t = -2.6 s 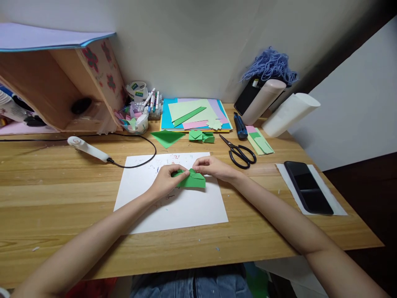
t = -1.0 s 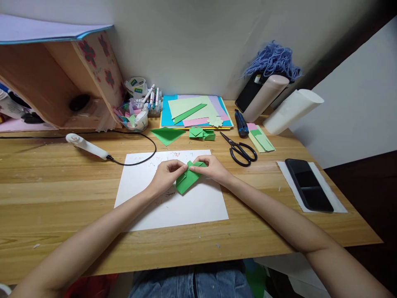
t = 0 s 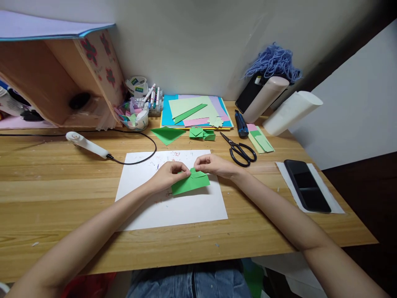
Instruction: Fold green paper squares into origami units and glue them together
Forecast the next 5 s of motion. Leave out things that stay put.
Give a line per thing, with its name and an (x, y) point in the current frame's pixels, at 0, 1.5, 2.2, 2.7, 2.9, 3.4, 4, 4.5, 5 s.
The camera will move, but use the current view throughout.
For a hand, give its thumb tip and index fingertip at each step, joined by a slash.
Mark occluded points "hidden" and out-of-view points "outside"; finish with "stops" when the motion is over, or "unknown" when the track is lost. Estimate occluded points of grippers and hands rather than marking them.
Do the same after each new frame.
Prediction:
green folded origami paper: (190, 181) (188, 181) (187, 181) (184, 172) (182, 172) stops
left hand: (191, 173)/(190, 178) (191, 174)/(190, 170) (191, 173)/(190, 168) (188, 167)/(184, 157) (187, 166)/(182, 157) stops
right hand: (196, 168)/(196, 170) (194, 178)/(193, 178) (194, 178)/(192, 176) (193, 172)/(194, 171) stops

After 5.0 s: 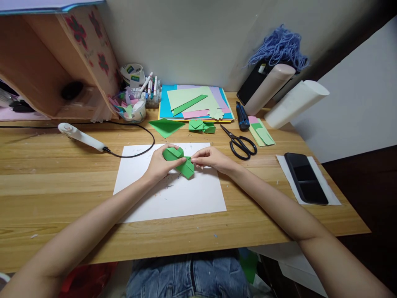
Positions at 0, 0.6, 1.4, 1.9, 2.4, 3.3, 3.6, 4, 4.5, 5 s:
green folded origami paper: (181, 162) (181, 162) (181, 164) (182, 165) (182, 165) (181, 165) (181, 164) (183, 163) (188, 161) (191, 164)
left hand: (186, 159)/(179, 151) (186, 159)/(180, 151) (186, 160)/(180, 151) (186, 160)/(181, 152) (187, 162)/(182, 153) (186, 161)/(180, 152) (185, 161)/(180, 151) (186, 157)/(181, 152) (188, 157)/(187, 162) (186, 153)/(185, 162)

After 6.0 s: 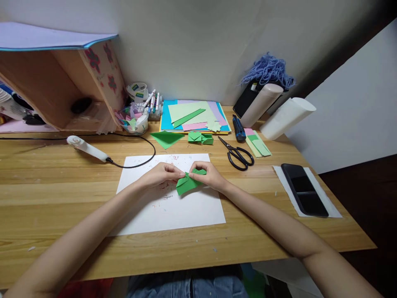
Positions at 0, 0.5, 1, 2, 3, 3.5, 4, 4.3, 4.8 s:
left hand: (186, 175)/(184, 180) (188, 174)/(182, 180) (187, 173)/(187, 174) (187, 177)/(185, 179) (188, 170)/(185, 175) (189, 172)/(187, 180) (186, 167)/(184, 173) stops
right hand: (189, 175)/(192, 176) (189, 175)/(191, 177) (191, 171)/(194, 174) (188, 173)/(190, 175) (190, 168)/(192, 168) (190, 170)/(189, 169) (195, 173)/(183, 166) (193, 165)/(189, 169) (190, 168)/(191, 171)

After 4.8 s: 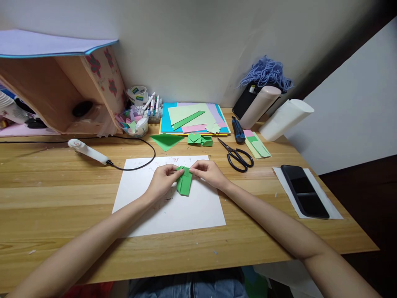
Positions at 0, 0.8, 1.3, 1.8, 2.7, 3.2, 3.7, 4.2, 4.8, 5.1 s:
green folded origami paper: (184, 181) (184, 185) (184, 187) (186, 188) (184, 167) (188, 173) (188, 176) (187, 178) (185, 175) (184, 172)
left hand: (185, 170)/(184, 173) (187, 174)/(185, 177) (187, 174)/(184, 178) (188, 177)/(185, 181) (185, 172)/(183, 166) (189, 173)/(191, 174) (189, 174)/(190, 173) (189, 174)/(190, 175) (187, 172)/(185, 171) (186, 172)/(185, 174)
right hand: (190, 170)/(191, 173) (189, 172)/(191, 175) (189, 171)/(192, 178) (188, 174)/(193, 181) (189, 168)/(192, 171) (194, 167)/(190, 165) (197, 171)/(185, 169) (196, 175)/(185, 174) (190, 171)/(192, 173) (190, 170)/(191, 171)

